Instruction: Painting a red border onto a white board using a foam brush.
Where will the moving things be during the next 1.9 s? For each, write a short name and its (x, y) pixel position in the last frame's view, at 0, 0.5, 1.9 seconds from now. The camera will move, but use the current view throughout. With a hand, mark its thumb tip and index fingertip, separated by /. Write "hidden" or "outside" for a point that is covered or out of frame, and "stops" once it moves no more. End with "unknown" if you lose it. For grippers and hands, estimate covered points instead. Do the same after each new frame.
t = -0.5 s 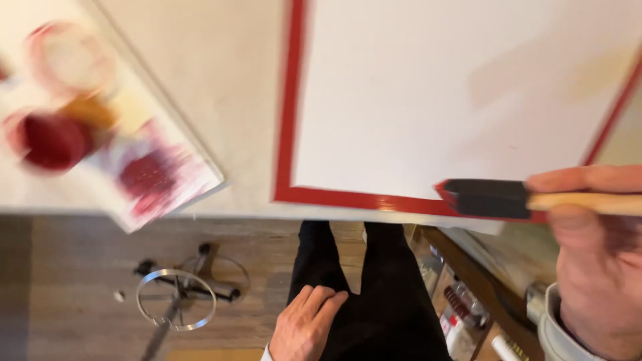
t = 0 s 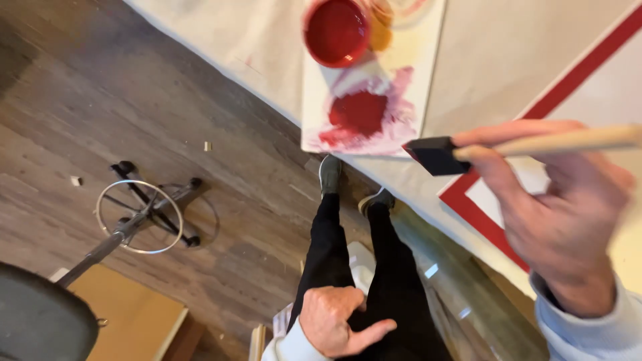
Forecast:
black foam brush with wooden handle: (492, 149) (391, 104) outside
left hand: (390, 329)/(354, 319) (351, 290)/(338, 283) (482, 329)/(484, 290)
right hand: (474, 154)/(489, 140) (377, 102)/(383, 88) outside

